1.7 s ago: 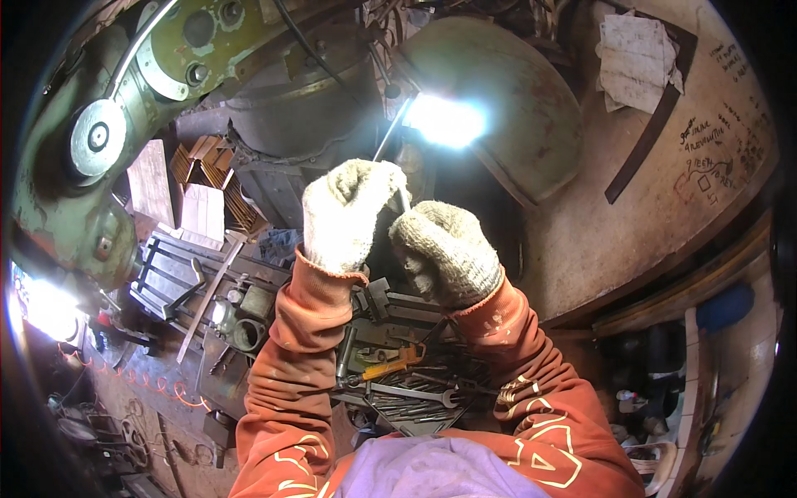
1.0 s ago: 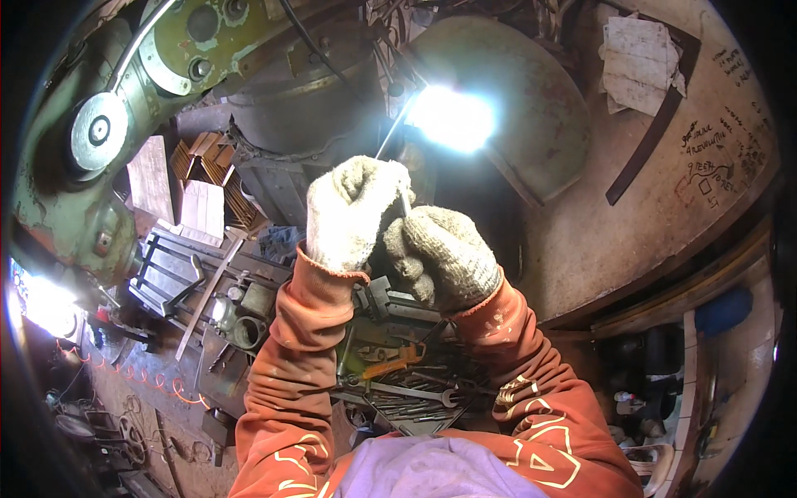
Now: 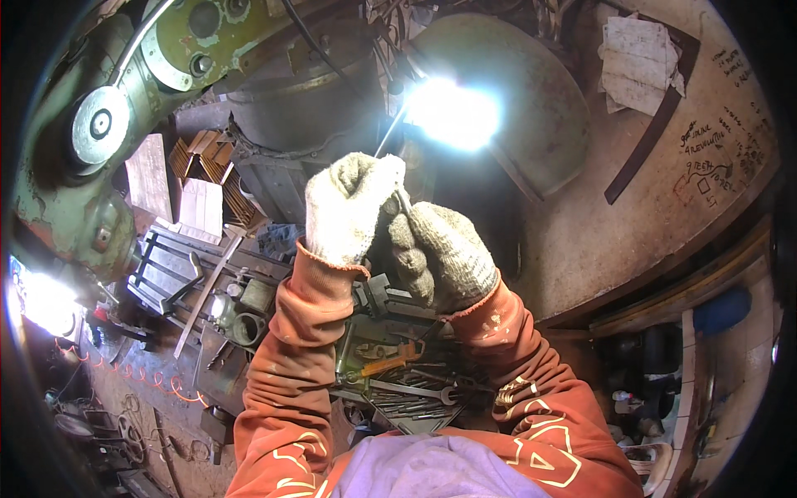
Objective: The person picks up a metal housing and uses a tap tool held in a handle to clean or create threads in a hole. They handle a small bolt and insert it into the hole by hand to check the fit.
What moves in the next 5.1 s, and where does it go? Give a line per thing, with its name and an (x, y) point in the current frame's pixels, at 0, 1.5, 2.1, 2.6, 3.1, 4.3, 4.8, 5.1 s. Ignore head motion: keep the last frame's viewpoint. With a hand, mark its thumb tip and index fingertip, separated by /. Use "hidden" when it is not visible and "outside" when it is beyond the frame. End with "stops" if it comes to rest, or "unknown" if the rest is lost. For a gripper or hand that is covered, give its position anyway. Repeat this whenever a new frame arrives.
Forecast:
steel tap wrench handle: hidden (462, 379) (464, 385) (495, 351) (484, 362) (477, 358) stops
silver combination wrench: (406, 388) (406, 388) (406, 388) (400, 400) (400, 403) (401, 403) (420, 411) (420, 411)
left hand: (390, 164)/(395, 177) (347, 381)/(351, 363) (342, 366)/(344, 350) (384, 408)/(388, 392) (384, 403)/(383, 388) (385, 394)/(387, 381) (407, 392)/(410, 383) (403, 396)/(407, 386)
right hand: (416, 210)/(402, 227) (495, 391)/(497, 376) (499, 403)/(498, 397) (513, 381)/(511, 381) (498, 381)/(505, 365) (437, 403)/(436, 390) (439, 398)/(439, 384) (445, 397)/(443, 385)

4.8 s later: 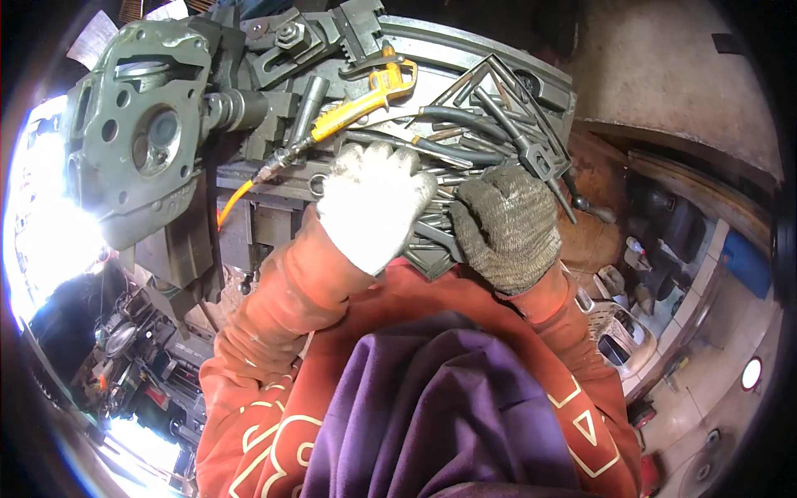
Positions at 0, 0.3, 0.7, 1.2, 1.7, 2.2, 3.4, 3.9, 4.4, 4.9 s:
steel thread tap: hidden hidden hidden (461, 198) (454, 201) (529, 467) outside hidden hidden hidden
left hand: (413, 196)/(419, 180) (408, 201)/(414, 184) (408, 188)/(412, 177) (429, 216)/(442, 182) (429, 221)/(439, 192) (320, 273)/(330, 220) (295, 161)/(305, 126) unknown
right hand: (464, 210)/(467, 189) (473, 210)/(474, 192) (476, 206)/(478, 185) (501, 195)/(498, 179) (497, 200)/(495, 190) (553, 242)/(543, 224) (352, 20)/(336, 28) unknown

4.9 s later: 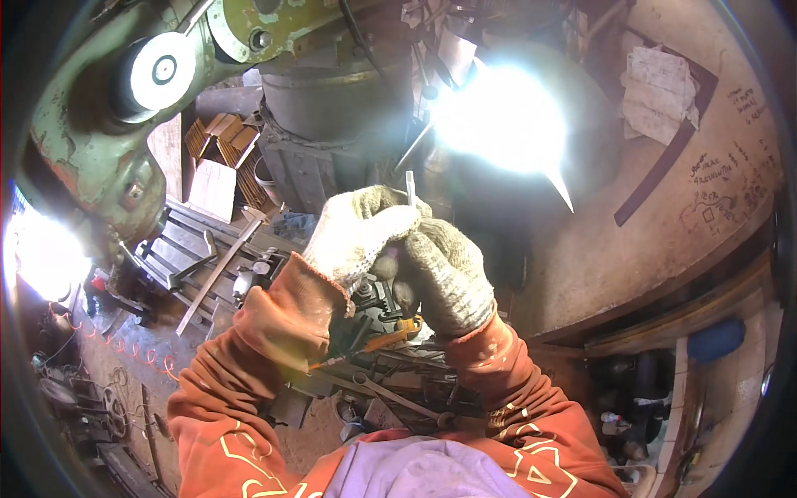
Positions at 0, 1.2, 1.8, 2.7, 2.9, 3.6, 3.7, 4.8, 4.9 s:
steel thread tap: (411, 190) (408, 175) (407, 177) (425, 346) hidden hidden hidden (307, 271) hidden
left hand: (408, 215)/(418, 212) (399, 205)/(411, 204) (404, 202)/(414, 202) (331, 289)/(379, 279) (220, 402)/(252, 361) (265, 275)/(276, 261) (272, 275)/(279, 261) (187, 332)/(182, 318) (184, 329)/(177, 316)
right hand: (416, 237)/(398, 236) (410, 227)/(393, 222) (412, 225)/(395, 224) (462, 321)/(445, 318) (412, 417)/(415, 391) (440, 391)/(440, 383) (440, 391)/(440, 384) (303, 292)/(298, 280) (294, 284)/(293, 270)

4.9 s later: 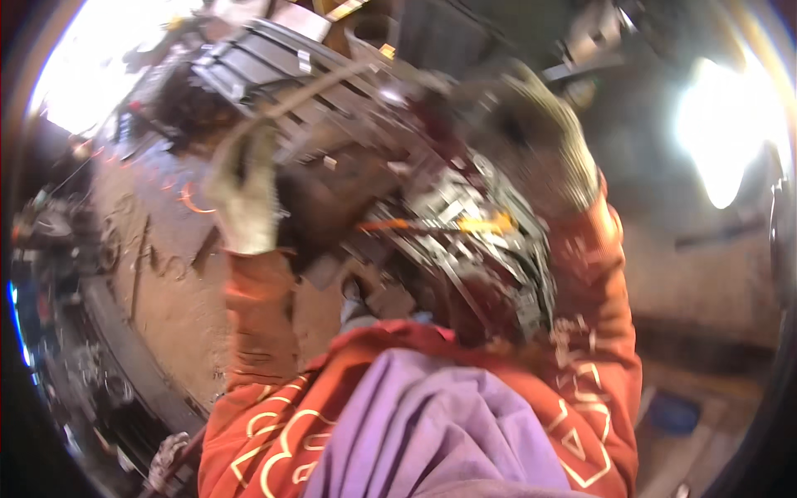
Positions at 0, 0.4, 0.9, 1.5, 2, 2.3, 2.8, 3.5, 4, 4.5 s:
steel tap wrench handle: hidden hidden hidden hidden hidden hidden hidden (547, 296) (532, 288) (559, 207)
left hand: (263, 135)/(256, 119) (268, 129)/(266, 116) (272, 131)/(267, 118) (275, 140)/(270, 124) (248, 162)/(239, 141) (242, 247)/(230, 225) (204, 105)/(202, 93) (190, 143)/(196, 116) (351, 200)/(360, 165) (467, 101)/(497, 24)
right hand: (466, 122)/(475, 106) (472, 132)/(476, 115) (463, 138)/(471, 121) (461, 137)/(468, 118) (459, 147)/(467, 126) (458, 129)/(467, 107) (452, 125)/(480, 90) (548, 321)/(559, 308) (536, 313)/(540, 303) (588, 239)/(594, 220)

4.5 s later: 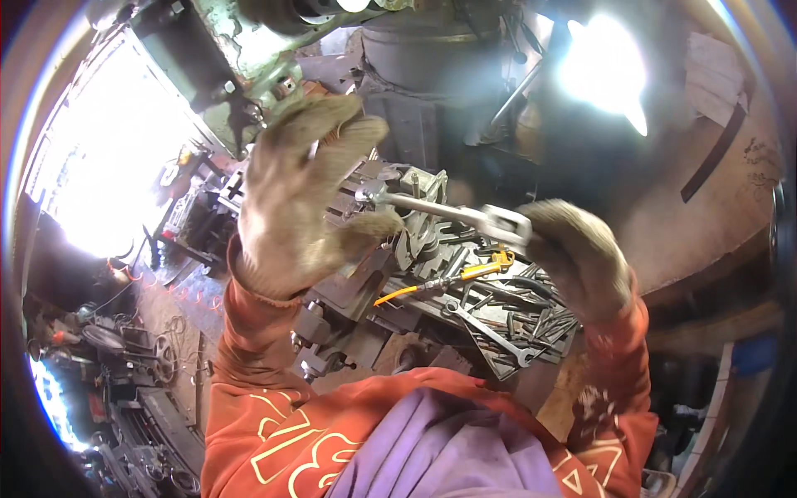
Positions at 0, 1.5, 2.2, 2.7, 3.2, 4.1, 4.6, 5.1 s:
steel tap wrench handle: (501, 225) (428, 180) (415, 146) (424, 175) (419, 147) (410, 205) (355, 206) (411, 330)
left hand: (380, 184)/(370, 129) (395, 189)/(402, 160) (399, 158)/(415, 150) (391, 152)/(408, 156) (413, 149)/(425, 154) (402, 227)/(428, 188) (357, 229)/(360, 207) (405, 343)/(413, 329)
right hand: (538, 240)/(535, 222) (489, 202)/(498, 203) (427, 195)/(433, 177) (455, 206)/(454, 193) (437, 194)/(444, 175) (485, 226)/(495, 232) (538, 216)/(529, 199) (532, 327)/(538, 310)

